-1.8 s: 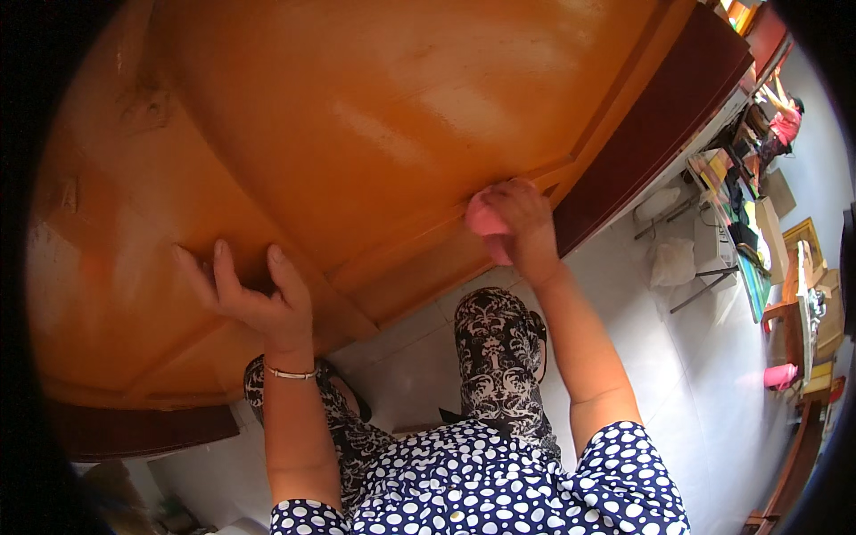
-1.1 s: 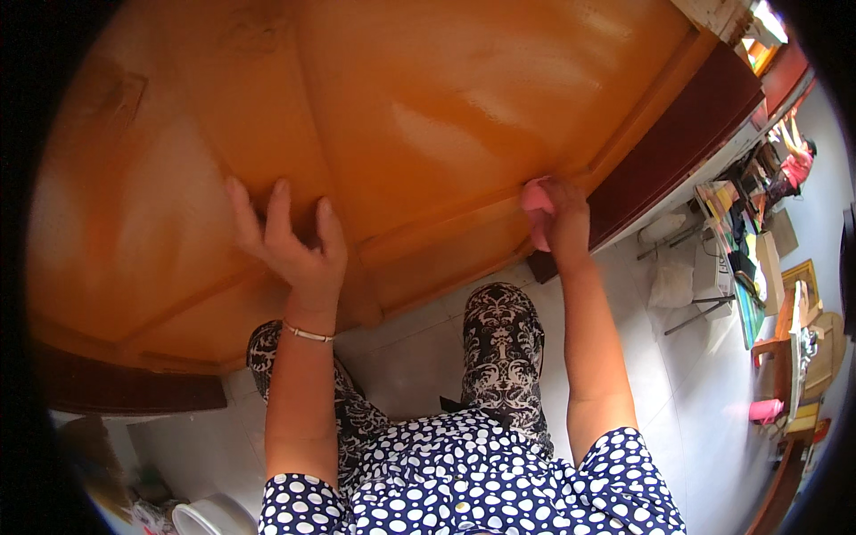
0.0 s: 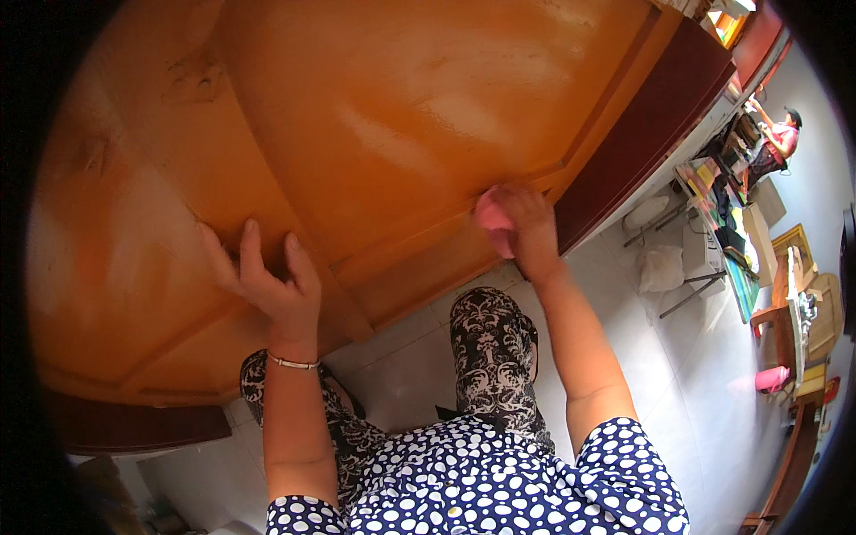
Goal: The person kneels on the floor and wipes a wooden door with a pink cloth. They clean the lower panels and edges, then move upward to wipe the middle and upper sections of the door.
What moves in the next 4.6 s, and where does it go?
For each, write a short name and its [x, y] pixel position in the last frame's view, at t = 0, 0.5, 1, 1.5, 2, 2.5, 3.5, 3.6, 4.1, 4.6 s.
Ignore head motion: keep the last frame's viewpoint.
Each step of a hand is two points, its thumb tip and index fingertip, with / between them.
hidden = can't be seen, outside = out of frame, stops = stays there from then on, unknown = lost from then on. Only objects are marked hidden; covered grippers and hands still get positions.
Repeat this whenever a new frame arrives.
pink cloth: [496, 219] [551, 197] [431, 241] [406, 255] [534, 206] [522, 211] [478, 228] [505, 218] [552, 197] [415, 245]
left hand: [287, 236]/[242, 220] [286, 231]/[242, 216] [298, 228]/[261, 207] [294, 232]/[258, 211] [288, 234]/[251, 219] [297, 230]/[263, 211] [291, 236]/[261, 214] [289, 238]/[257, 218] [291, 235]/[258, 218] [302, 230]/[271, 209]
right hand: [500, 226]/[494, 196] [555, 182]/[552, 168] [446, 257]/[430, 229] [420, 279]/[392, 251] [540, 204]/[534, 177] [523, 206]/[516, 183] [483, 232]/[476, 203] [511, 214]/[504, 189] [555, 180]/[551, 168] [427, 251]/[421, 233]

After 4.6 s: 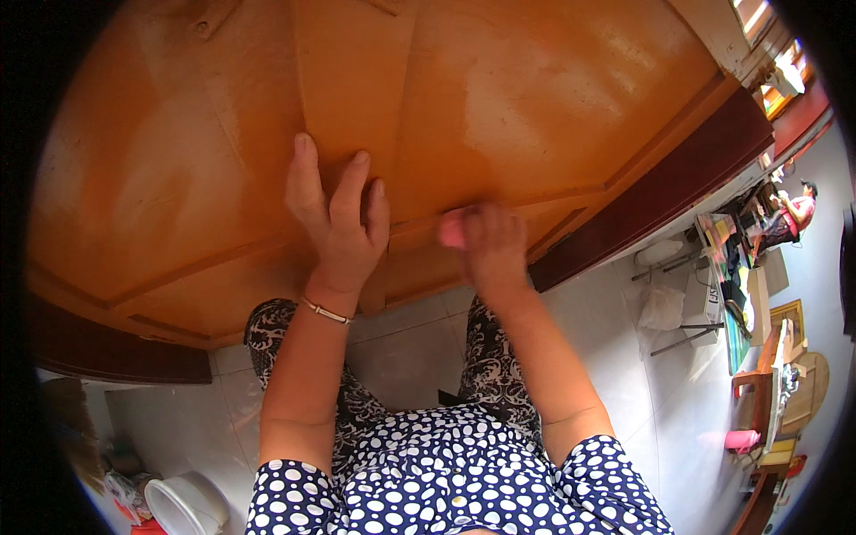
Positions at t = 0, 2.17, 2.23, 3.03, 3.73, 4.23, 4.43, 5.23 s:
pink cloth: [459, 229] [485, 273] [482, 274] [490, 257] [506, 258] [480, 274] [498, 256] [490, 275]
left hand: [374, 182]/[356, 150] [447, 264]/[455, 253] [446, 266]/[448, 257] [477, 282]/[487, 269] [475, 279]/[483, 262] [494, 318]/[507, 307] [498, 302]/[500, 289] [488, 269]/[482, 231]
right hand: [468, 237]/[468, 219] [510, 277]/[507, 264] [510, 276]/[510, 264] [491, 259]/[493, 244] [523, 250]/[514, 236] [504, 261]/[496, 250] [522, 250]/[526, 236] [510, 265]/[499, 243]

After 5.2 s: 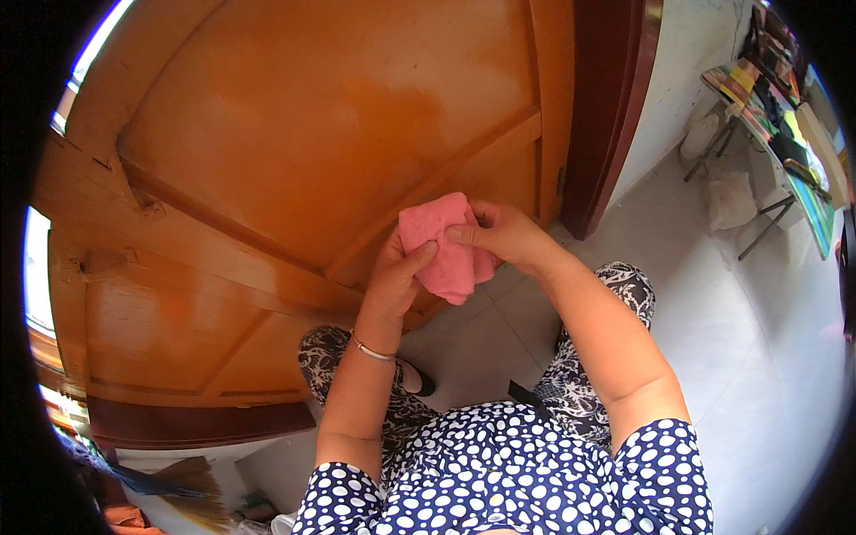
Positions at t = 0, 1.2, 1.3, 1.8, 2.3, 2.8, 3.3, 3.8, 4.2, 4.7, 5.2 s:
pink cloth: [445, 245] [201, 102] [225, 107] [391, 170] outside outside [505, 71] outside outside [200, 65] [208, 60]
left hand: [434, 240]/[428, 209] [239, 107]/[240, 63] [264, 114]/[266, 71] [415, 193]/[437, 169] [414, 22]/outside outside [521, 98]/[540, 74] [483, 26]/[511, 6] outside [237, 70]/[244, 12] [249, 66]/[231, 8]
right hand: [449, 227]/[448, 211] [443, 241]/[450, 210] [439, 261]/[443, 227] [429, 315]/[428, 287] [430, 295]/[429, 269] [431, 316]/[426, 293] [436, 321]/[423, 305] [441, 303]/[437, 282] [441, 293]/[435, 269] [459, 284]/[450, 257] [451, 302]/[442, 286]

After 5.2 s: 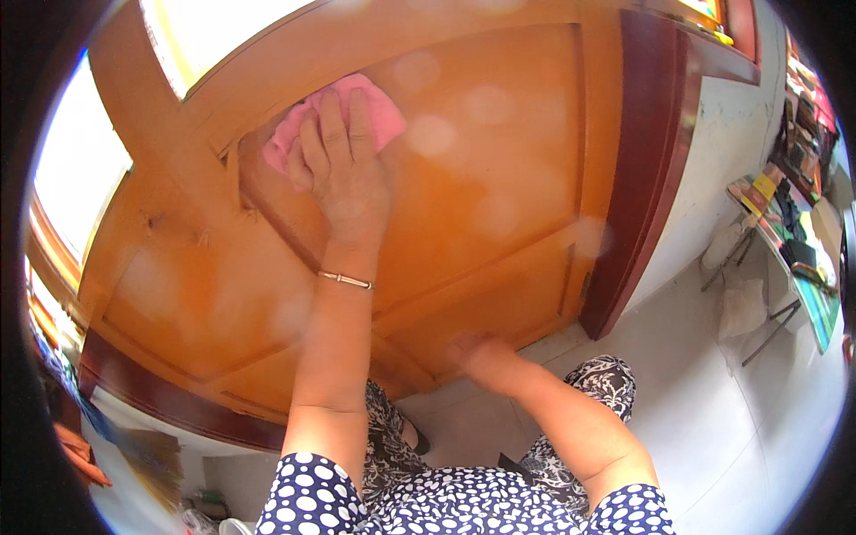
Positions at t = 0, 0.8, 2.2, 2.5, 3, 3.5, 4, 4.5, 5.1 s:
pink cloth: [334, 126] [532, 54] [461, 69] [525, 59] [424, 127] [354, 241] [370, 254] [324, 195] [391, 296]
left hand: [360, 142]/[361, 96] [544, 65]/[559, 40] [473, 88]/[492, 48] [541, 74]/[552, 50] [429, 155]/[452, 114] [369, 255]/[358, 227] [373, 268]/[389, 240] [334, 213]/[331, 176] [393, 310]/[399, 285]
right hand: [463, 370]/[458, 355] [466, 359]/[459, 335] [451, 387]/[429, 365] [452, 379]/[441, 351] [464, 368]/[455, 344] [471, 367]/[464, 353] [469, 373]/[460, 354] stops

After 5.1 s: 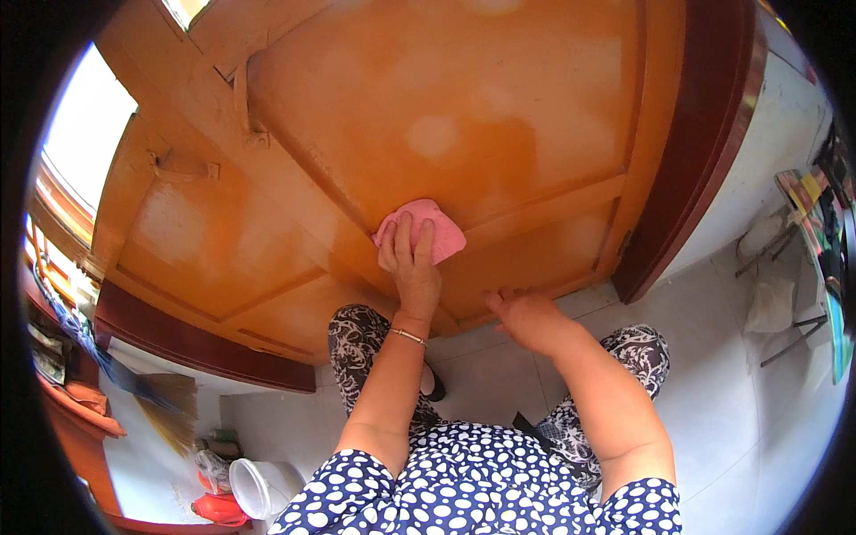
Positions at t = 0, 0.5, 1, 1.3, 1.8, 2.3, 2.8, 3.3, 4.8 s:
pink cloth: [420, 231] [352, 57] [422, 148] [448, 219] [423, 40] [484, 115] [487, 195] [480, 3] outside
left hand: [422, 248]/[429, 220] [371, 86]/[394, 27] [429, 164]/[452, 139] [450, 235]/[476, 215] [431, 67]/[464, 26] [491, 133]/[518, 109] [487, 209]/[517, 186] [488, 34]/outside [511, 7]/outside
right hand: [500, 324]/[492, 298] [507, 323]/[497, 295] [504, 332]/[493, 311] [502, 327]/[495, 308] [506, 326]/[498, 308] [505, 333]/[496, 317] [500, 328]/[495, 309] [505, 326]/[501, 311] [493, 327]/[488, 322]

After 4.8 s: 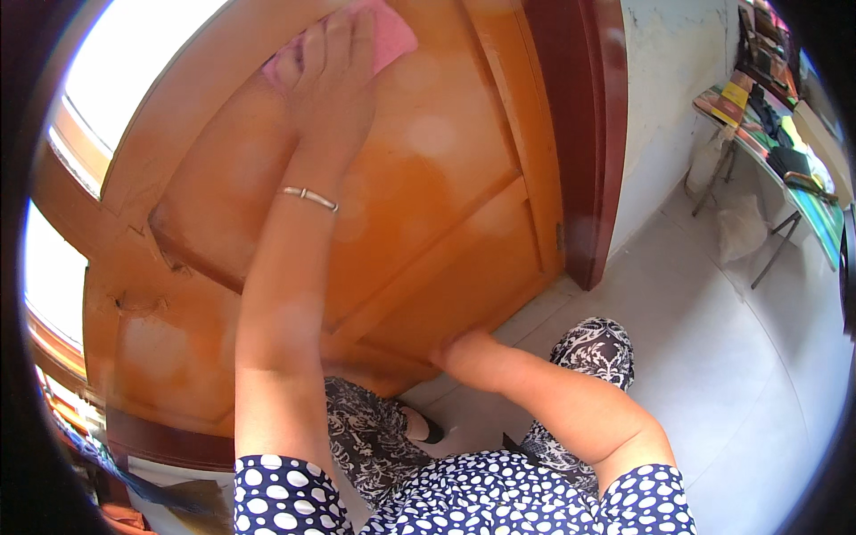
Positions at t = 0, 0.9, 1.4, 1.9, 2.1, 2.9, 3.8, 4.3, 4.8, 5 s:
pink cloth: [342, 45] [468, 142] [501, 184] [431, 261] [379, 304] [430, 259] [499, 207] [372, 317] [384, 300] [419, 268]
left hand: [352, 62]/[361, 18] [477, 156]/[490, 133] [513, 198]/[521, 175] [438, 266]/[440, 237] [389, 308]/[386, 281] [435, 275]/[440, 238] [503, 218]/[510, 193] [382, 332]/[373, 292] [396, 316]/[389, 276] [423, 286]/[428, 245]
right hand: [449, 363]/[445, 359] [453, 368]/[448, 366] [453, 350]/[443, 342] [478, 354]/[466, 330] [482, 355]/[469, 331] [463, 371]/[453, 365] [449, 352]/[442, 340] [478, 359]/[468, 351] [447, 366]/[446, 364] [465, 385]/[457, 379]

